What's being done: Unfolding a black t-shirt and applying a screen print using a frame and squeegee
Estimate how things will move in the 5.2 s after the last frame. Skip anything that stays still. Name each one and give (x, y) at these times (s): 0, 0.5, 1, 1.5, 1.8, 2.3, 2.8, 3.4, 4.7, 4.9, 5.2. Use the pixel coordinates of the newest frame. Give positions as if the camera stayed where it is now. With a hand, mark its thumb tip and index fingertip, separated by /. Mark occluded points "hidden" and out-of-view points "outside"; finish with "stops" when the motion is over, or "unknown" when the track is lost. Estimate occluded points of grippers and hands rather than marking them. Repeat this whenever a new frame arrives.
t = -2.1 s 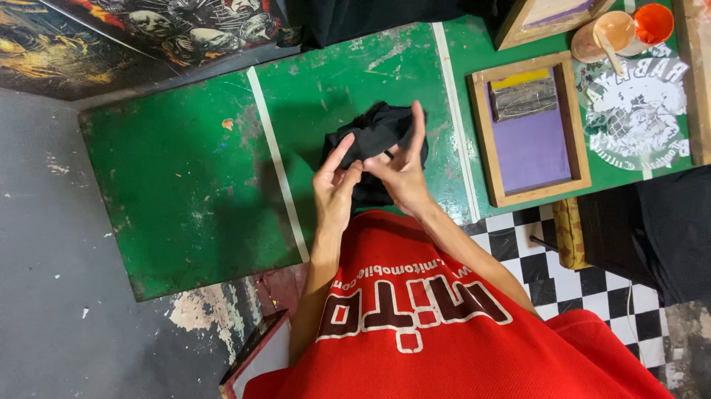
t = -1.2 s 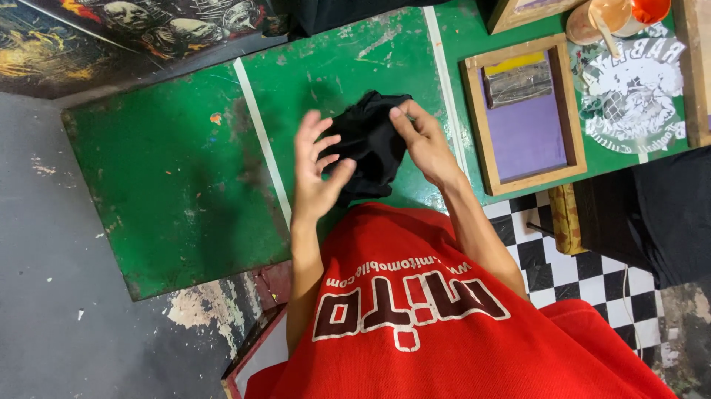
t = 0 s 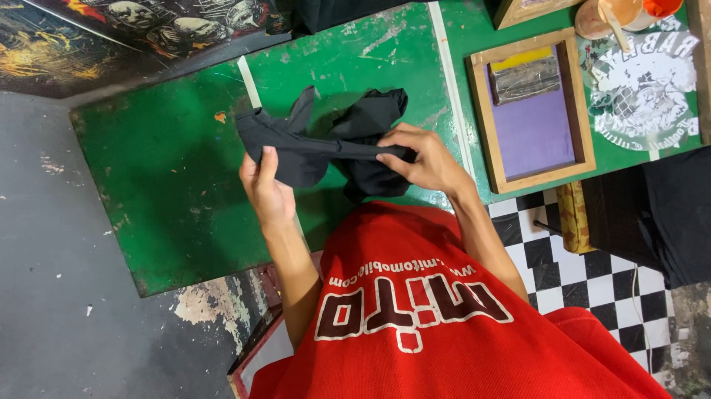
black t-shirt: (344, 144) (369, 142) (354, 143) (369, 136) (372, 163) (360, 158) (381, 144) (394, 142) (355, 142) (377, 125) (367, 135)
left hand: (267, 144)/(265, 129) (350, 169)/(324, 119) (324, 138)/(332, 128) (353, 157)/(338, 109) (345, 162)/(343, 147) (330, 152)/(326, 159) (321, 145)/(333, 132) (329, 180)/(321, 175) (350, 172)/(327, 116) (355, 182)/(329, 125) (301, 155)/(307, 152)
right hand: (378, 158)/(373, 151) (393, 119)/(383, 130) (442, 135)/(384, 110) (417, 121)/(403, 157) (438, 125)/(389, 127) (390, 140)/(394, 153) (454, 104)/(423, 100) (513, 89)/(491, 85) (348, 173)/(353, 179) (395, 98)/(356, 109) (402, 80)/(411, 98)

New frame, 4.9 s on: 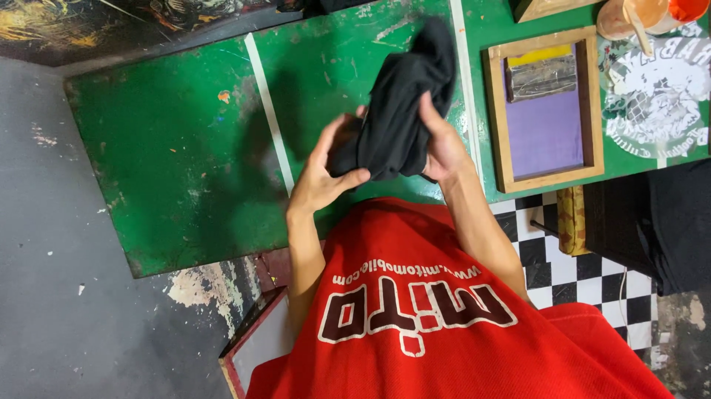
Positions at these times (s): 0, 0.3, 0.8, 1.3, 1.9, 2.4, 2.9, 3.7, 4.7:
black t-shirt: (397, 116) (382, 126) (371, 141) (360, 120) (349, 115) (350, 116) (364, 121) (389, 132) (365, 130)
left hand: (370, 174)/(345, 113) (312, 142)/(318, 139) (342, 167)/(343, 158) (352, 178)/(304, 89) (327, 135)/(264, 91) (312, 121)/(267, 92) (352, 142)/(328, 97) (349, 146)/(349, 145) (306, 133)/(294, 110)
right hand: (419, 89)/(375, 97) (425, 70)/(429, 89) (402, 117)/(402, 94) (374, 176)/(378, 137) (368, 172)/(372, 141) (364, 147)/(366, 143) (402, 132)/(395, 144) (505, 103)/(449, 92) (394, 128)/(407, 108)

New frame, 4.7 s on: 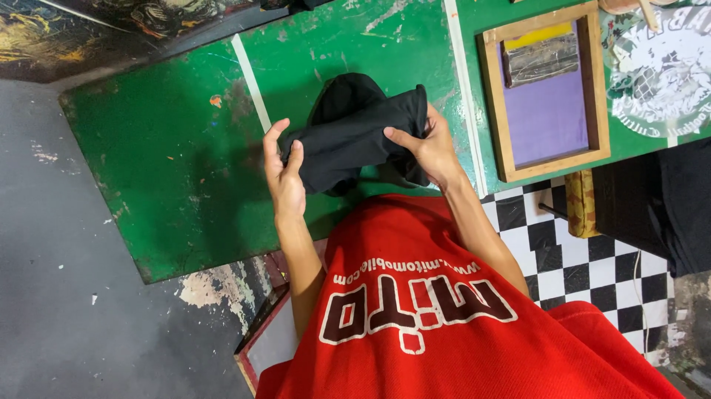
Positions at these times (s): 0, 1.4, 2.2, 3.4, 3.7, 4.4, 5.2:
black t-shirt: (355, 135) (361, 137) (359, 134) (363, 133) (368, 127) (360, 136) (348, 132)
left hand: (297, 143)/(283, 121) (371, 173)/(368, 168) (363, 159)/(362, 169) (347, 133)/(344, 115) (357, 138)/(343, 108) (322, 138)/(283, 103) (293, 134)/(293, 122)
right hand: (385, 132)/(397, 111) (389, 142)/(389, 147) (390, 149)/(386, 145) (429, 111)/(434, 98) (373, 129)/(403, 90) (386, 117)/(390, 122) (387, 157)/(387, 146)

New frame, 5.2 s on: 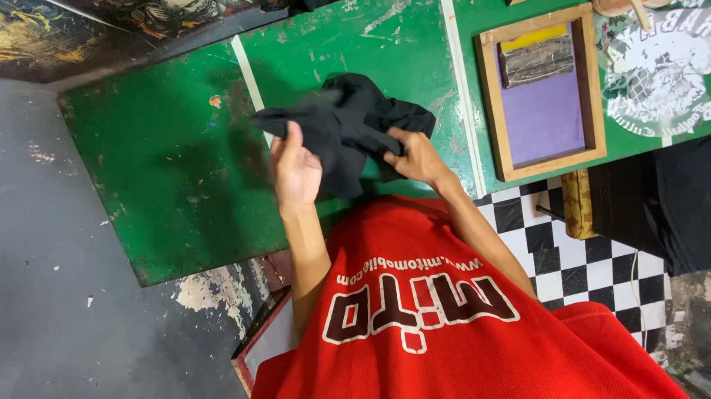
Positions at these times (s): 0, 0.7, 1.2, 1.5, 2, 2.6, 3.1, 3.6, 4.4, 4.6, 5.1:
left hand: (293, 133)/(292, 122) (362, 146)/(355, 140) (315, 127)/(318, 123) (325, 141)/(289, 123) (340, 147)/(338, 132) (350, 179)/(342, 150) (354, 186)/(354, 156) (344, 174)/(351, 147) (334, 156)/(335, 158) (327, 147)/(320, 127) (331, 144)/(331, 132)
right hand: (386, 156)/(386, 145) (383, 122)/(378, 117) (357, 172)/(348, 139) (377, 128)/(368, 129) (376, 129)/(382, 114) (367, 147)/(363, 137) (355, 158)/(348, 148) (364, 161)/(358, 150) (361, 166)/(366, 170) (367, 155)/(368, 163) (374, 161)/(377, 167)

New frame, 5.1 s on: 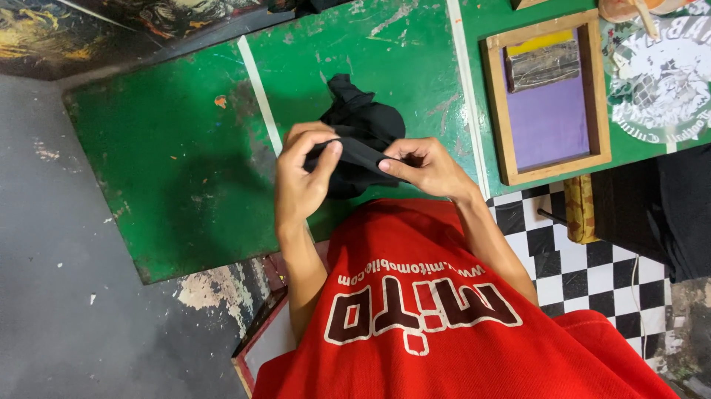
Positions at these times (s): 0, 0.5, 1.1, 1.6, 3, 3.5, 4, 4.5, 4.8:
black t-shirt: (360, 137) (362, 137) (360, 123) (364, 137) (365, 132) (368, 134) (363, 137) (356, 134) (351, 133)
left hand: (337, 148)/(338, 136) (344, 143)/(345, 141) (373, 151)/(373, 146) (359, 150)/(357, 133) (366, 175)/(364, 141) (356, 164)/(354, 144) (346, 171)/(345, 171) (369, 175)/(368, 173) (377, 178)/(381, 179)
right hand: (380, 164)/(382, 170) (389, 162)/(390, 167) (388, 158)/(388, 158) (401, 147)/(397, 162) (390, 167)/(395, 174) (398, 169)/(402, 174) (407, 171)/(410, 174) (403, 170)/(407, 174) (390, 179)/(391, 176)

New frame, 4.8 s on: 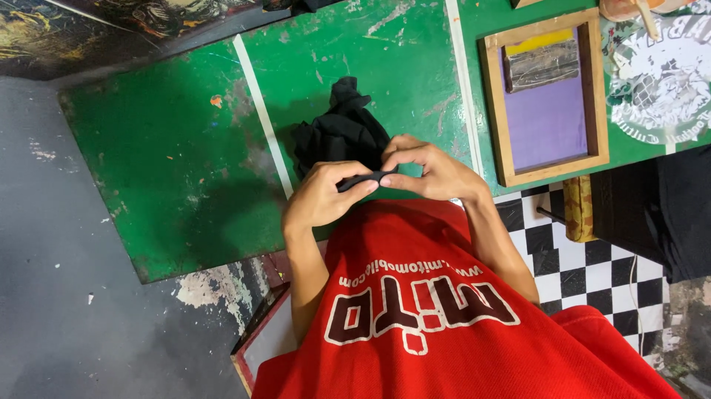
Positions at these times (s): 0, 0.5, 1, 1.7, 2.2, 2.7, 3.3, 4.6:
black t-shirt: (344, 137) (364, 138) (342, 138) (353, 137) (357, 136) (356, 150) (352, 152) (343, 150)
left hand: (370, 183)/(374, 185) (365, 196)/(353, 195) (370, 189)/(358, 190) (341, 182)/(342, 180) (353, 180)/(351, 184) (343, 202)/(339, 207) (337, 191)/(332, 202) (349, 199)/(346, 205)
right hand: (384, 184)/(385, 181) (473, 97)/(472, 92) (379, 184)/(378, 173) (379, 161)/(375, 162) (358, 185)/(348, 164) (454, 113)/(451, 108) (434, 122)/(434, 129) (382, 178)/(382, 173)

